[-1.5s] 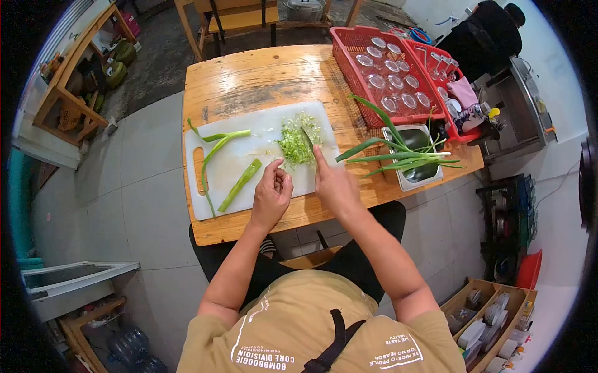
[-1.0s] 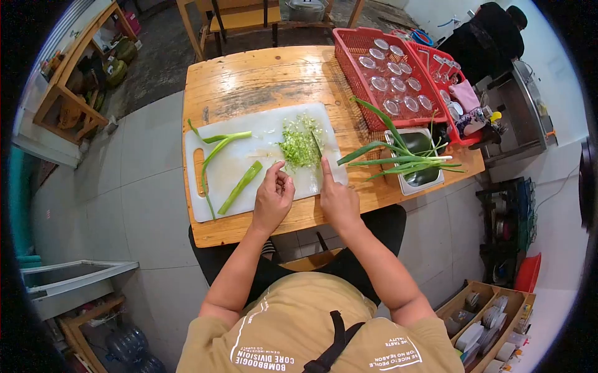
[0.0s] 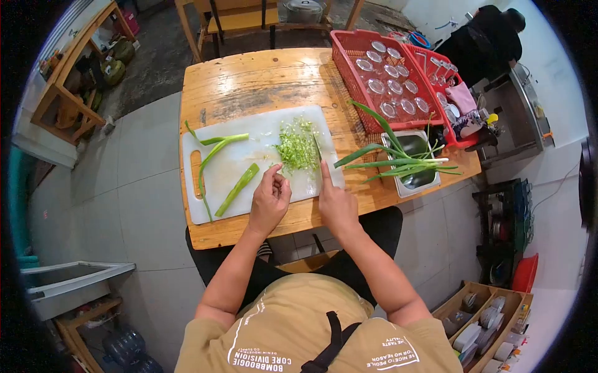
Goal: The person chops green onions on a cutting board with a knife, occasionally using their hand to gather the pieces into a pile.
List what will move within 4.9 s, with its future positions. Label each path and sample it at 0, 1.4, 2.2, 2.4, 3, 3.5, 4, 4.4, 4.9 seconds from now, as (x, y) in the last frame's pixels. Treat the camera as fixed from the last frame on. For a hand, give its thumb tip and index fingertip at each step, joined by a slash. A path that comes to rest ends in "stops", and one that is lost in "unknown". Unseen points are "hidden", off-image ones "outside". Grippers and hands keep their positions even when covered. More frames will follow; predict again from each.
small kitchen knife: (318, 149) (309, 133) (319, 147) stops
right hand: (323, 182)/(325, 155) (318, 167)/(319, 137) (325, 184)/(327, 155) (324, 175)/(325, 144) (328, 175)/(328, 144) (324, 176)/(324, 148) stops

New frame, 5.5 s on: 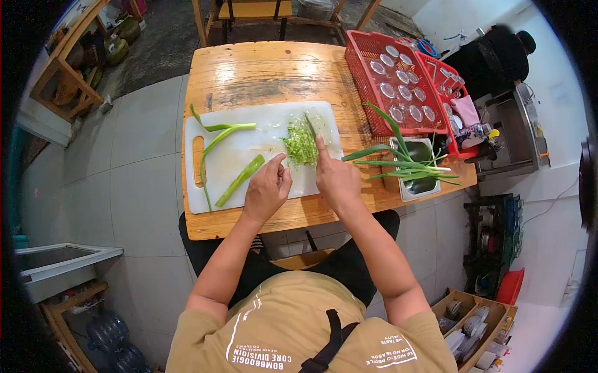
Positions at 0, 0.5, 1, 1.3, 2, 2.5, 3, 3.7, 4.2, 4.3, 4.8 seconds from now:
small kitchen knife: (312, 129) (315, 136) (318, 133) (318, 132) (316, 137) (321, 146) (323, 136) (327, 138) (313, 144) (314, 137) (311, 146)
right hand: (320, 162)/(322, 136) (324, 170)/(323, 139) (325, 168)/(326, 137) (327, 167)/(328, 137) (324, 178)/(325, 148) (327, 181)/(329, 150) (331, 175)/(334, 145) (330, 168)/(333, 142) (320, 180)/(321, 154) (322, 169)/(323, 141) (319, 183)/(320, 157)

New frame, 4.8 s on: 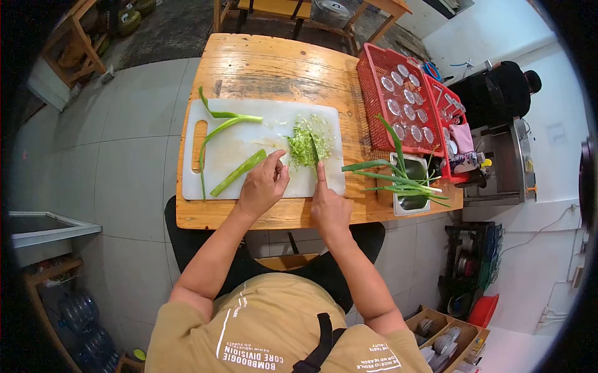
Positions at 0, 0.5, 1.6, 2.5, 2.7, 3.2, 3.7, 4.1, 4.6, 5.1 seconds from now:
right hand: (317, 186)/(322, 161) (320, 181)/(325, 149) (314, 178)/(318, 149) (317, 179)/(323, 153) (320, 191)/(323, 160) (322, 185)/(326, 152) (323, 187)/(328, 156) (326, 185)/(332, 153) (323, 191)/(329, 158) (329, 191)/(331, 158)

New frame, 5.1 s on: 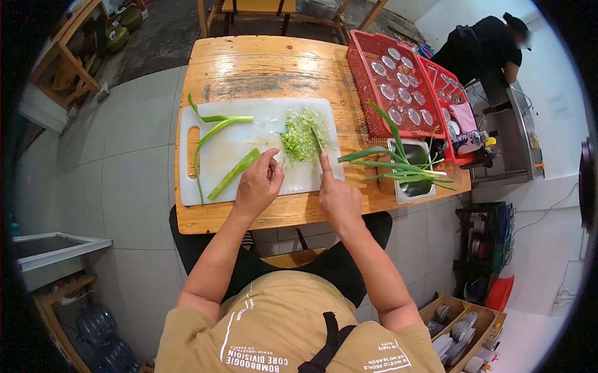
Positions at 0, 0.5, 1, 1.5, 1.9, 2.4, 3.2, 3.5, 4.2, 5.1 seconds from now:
small kitchen knife: (318, 143) (321, 135) (324, 137) (318, 141) (317, 139) (312, 150) (308, 144) (317, 141) (313, 128) (309, 134)
right hand: (327, 184)/(326, 150) (328, 169)/(329, 141) (330, 171)/(332, 144) (325, 179)/(326, 149) (323, 178)/(325, 147) (317, 187)/(321, 157) (313, 184)/(317, 153) (320, 178)/(324, 149) (321, 163)/(322, 133) (316, 170)/(317, 142)

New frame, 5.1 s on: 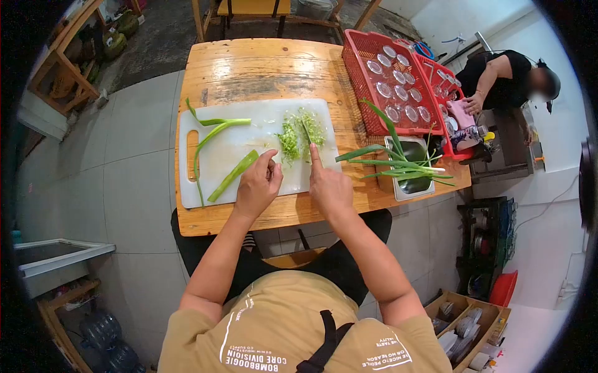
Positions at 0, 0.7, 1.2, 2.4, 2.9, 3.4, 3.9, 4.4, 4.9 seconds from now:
small kitchen knife: (306, 134) (303, 136) (308, 127) (308, 127) (304, 133) (309, 120) (313, 135) (319, 128) (321, 139)
right hand: (314, 170)/(315, 142) (311, 173)/(311, 143) (315, 162)/(317, 135) (318, 169)/(317, 137) (314, 170)/(313, 141) (319, 154)/(319, 123) (320, 167)/(320, 142) (324, 158)/(327, 131) (327, 171)/(328, 147)

